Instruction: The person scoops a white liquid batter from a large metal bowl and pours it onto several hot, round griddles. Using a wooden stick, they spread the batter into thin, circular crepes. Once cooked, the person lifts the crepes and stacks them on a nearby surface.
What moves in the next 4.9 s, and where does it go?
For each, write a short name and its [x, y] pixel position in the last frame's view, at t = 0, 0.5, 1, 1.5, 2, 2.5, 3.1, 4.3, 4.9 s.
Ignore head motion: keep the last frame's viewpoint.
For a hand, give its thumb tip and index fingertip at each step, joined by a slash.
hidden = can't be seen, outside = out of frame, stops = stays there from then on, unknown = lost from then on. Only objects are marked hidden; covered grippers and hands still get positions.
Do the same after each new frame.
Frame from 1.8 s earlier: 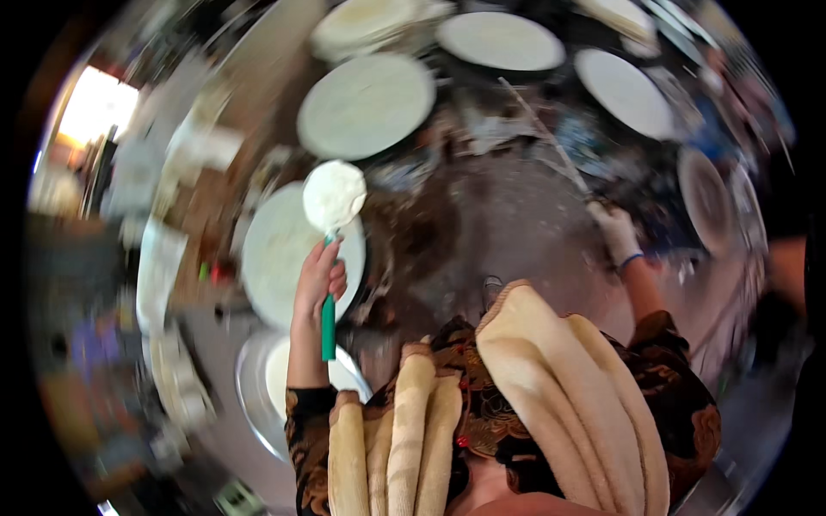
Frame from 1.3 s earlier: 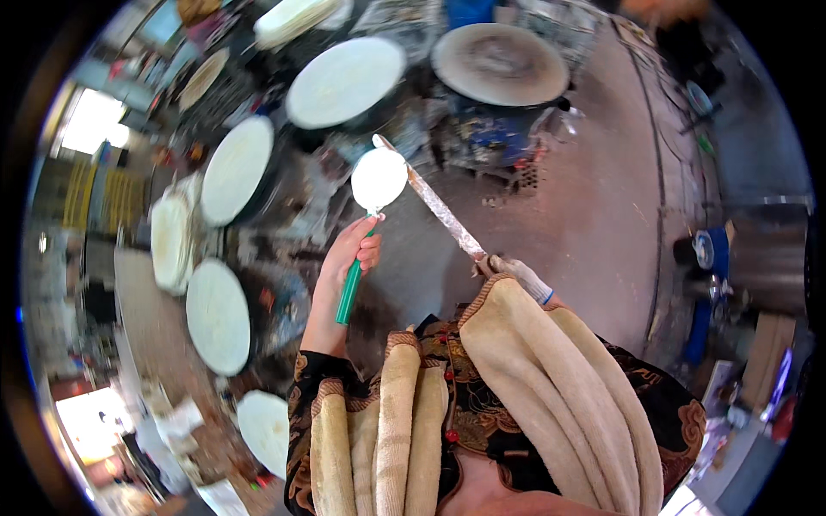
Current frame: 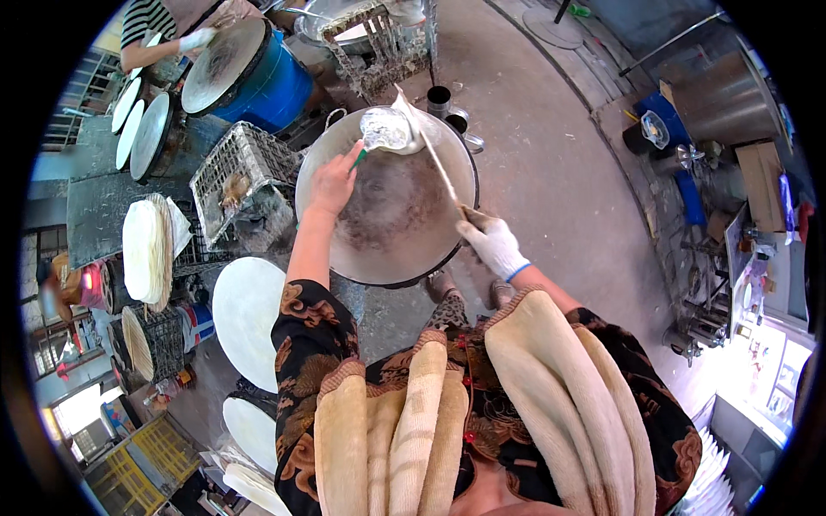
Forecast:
green-handled metal ladle: [366, 147] [322, 171] [299, 217] [314, 260] [345, 292] [381, 306] [433, 303] [331, 422] [332, 448]
flat wooden spreading stick: [432, 155] [431, 148] [419, 183] [372, 197] [375, 208] [374, 216] [375, 182] [395, 272] [394, 224]
left hand: [352, 171]/[362, 142] [318, 200]/[313, 170] [307, 242]/[291, 217] [328, 280]/[307, 264] [363, 306]/[340, 299] [400, 320]/[377, 317] [444, 322]/[425, 310] [327, 427]/[324, 410] [330, 457]/[319, 437]
right hand: [463, 226]/[466, 214] [465, 221]/[469, 209] [457, 192]/[450, 188] [447, 194]/[446, 195] [449, 182]/[447, 181] [435, 160]/[430, 158] [419, 144]/[412, 142] [474, 290]/[473, 281] [460, 242]/[463, 231]

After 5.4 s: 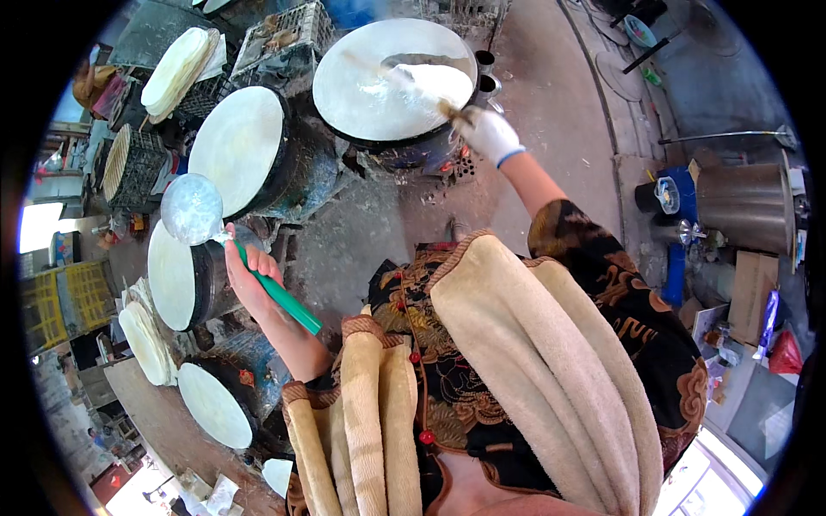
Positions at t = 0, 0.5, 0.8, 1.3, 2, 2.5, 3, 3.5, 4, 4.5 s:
green-handled metal ladle: [232, 240] [237, 217] [243, 209] [260, 177] [304, 185] [344, 118] [362, 103] [337, 104] [318, 145] [308, 339]
flat wooden spreading stick: [407, 85] [430, 81] [444, 63] [436, 39] [433, 70] [410, 68] [391, 84] [407, 83] [429, 91] [243, 270]
left hand: [224, 247]/[228, 227] [232, 220]/[238, 198] [236, 213]/[241, 193] [253, 185]/[258, 164] [305, 184]/[314, 176] [346, 118]/[343, 128] [368, 100]/[370, 106] [340, 95]/[346, 108] [314, 141]/[329, 132] [305, 331]/[314, 330]
right hand: [461, 123]/[466, 120] [476, 112]/[481, 112] [498, 102]/[503, 102] [480, 74]/[484, 72] [470, 108]/[467, 110] [458, 100]/[454, 96] [426, 135]/[426, 133] [453, 110]/[447, 107] [458, 128]/[461, 138] [318, 237]/[312, 234]

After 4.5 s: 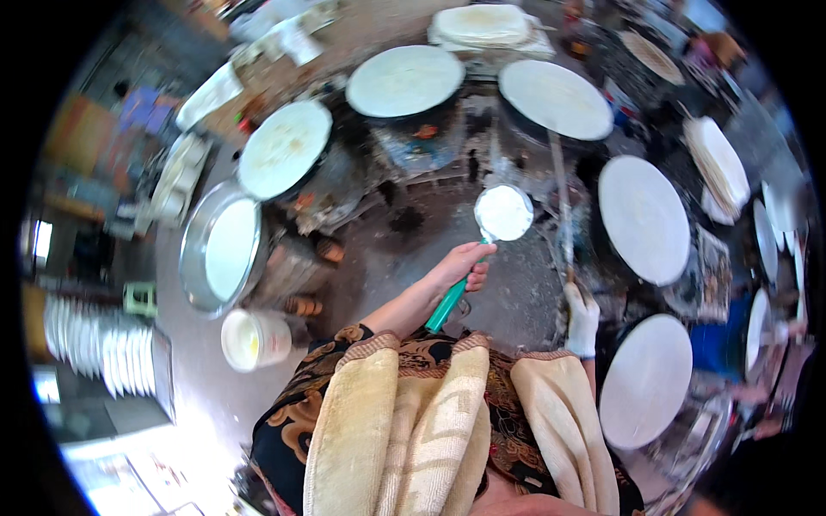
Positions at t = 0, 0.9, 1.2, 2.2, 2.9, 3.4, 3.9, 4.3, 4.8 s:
green-handled metal ladle: [484, 245] [255, 278] [255, 295] [265, 225] [310, 152] [313, 158] [297, 175] [289, 151] [308, 126]
flat wooden spreading stick: [563, 200] [251, 289] [253, 306] [259, 236] [305, 158] [309, 164] [281, 182] [324, 109] [345, 136]
round crepe with browned patches: [284, 148] [284, 148] [285, 150] [352, 58] outside [476, 16] [472, 22] stops
left hand: [495, 248]/[490, 254] [261, 281]/[261, 280] [260, 297]/[260, 293] [269, 227]/[271, 223] [310, 155]/[314, 152] [314, 161]/[315, 161] [308, 168]/[308, 173] [290, 148]/[296, 154] [309, 128]/[312, 127]
right hand: [567, 291]/[568, 280] [358, 118]/[364, 111] [343, 120]/[356, 100] [399, 12]/[405, 15] [484, 15]/[483, 14] [483, 46]/[483, 46] [334, 143]/[329, 152] [338, 140]/[338, 151] [358, 162]/[361, 167]

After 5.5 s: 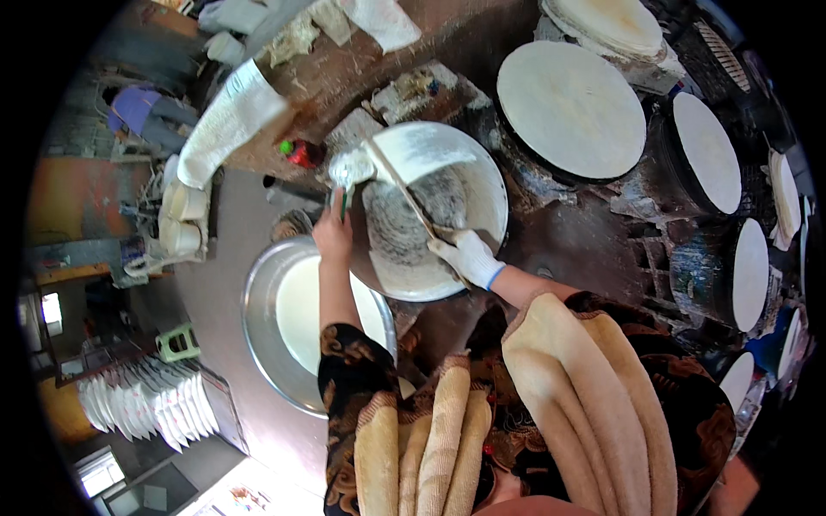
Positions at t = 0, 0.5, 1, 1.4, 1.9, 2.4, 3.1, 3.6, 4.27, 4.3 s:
green-handled metal ladle: [347, 184] [344, 204] [342, 243] [345, 274] [374, 305] [399, 322] [440, 328] [445, 329] [397, 448] [395, 448]
flat wooden spreading stick: [407, 196] [399, 203] [408, 184] [409, 189] [409, 231] [402, 243] [373, 208] [395, 224] [464, 202] [473, 193]
left hand: [343, 216]/[338, 190] [342, 238]/[332, 212] [352, 275]/[336, 253] [360, 304]/[341, 284] [396, 325]/[371, 316] [424, 337]/[397, 332] [461, 343]/[435, 336] [460, 342]/[434, 340] [397, 455]/[393, 440] [394, 455]/[390, 440]
right hand: [435, 246]/[436, 235] [440, 262]/[442, 256] [468, 202]/[470, 199] [469, 176]/[467, 175] [478, 209]/[476, 205] [467, 202]/[469, 201] [419, 174]/[418, 167] [425, 163]/[425, 161] [488, 127]/[473, 128] [505, 121]/[490, 120]

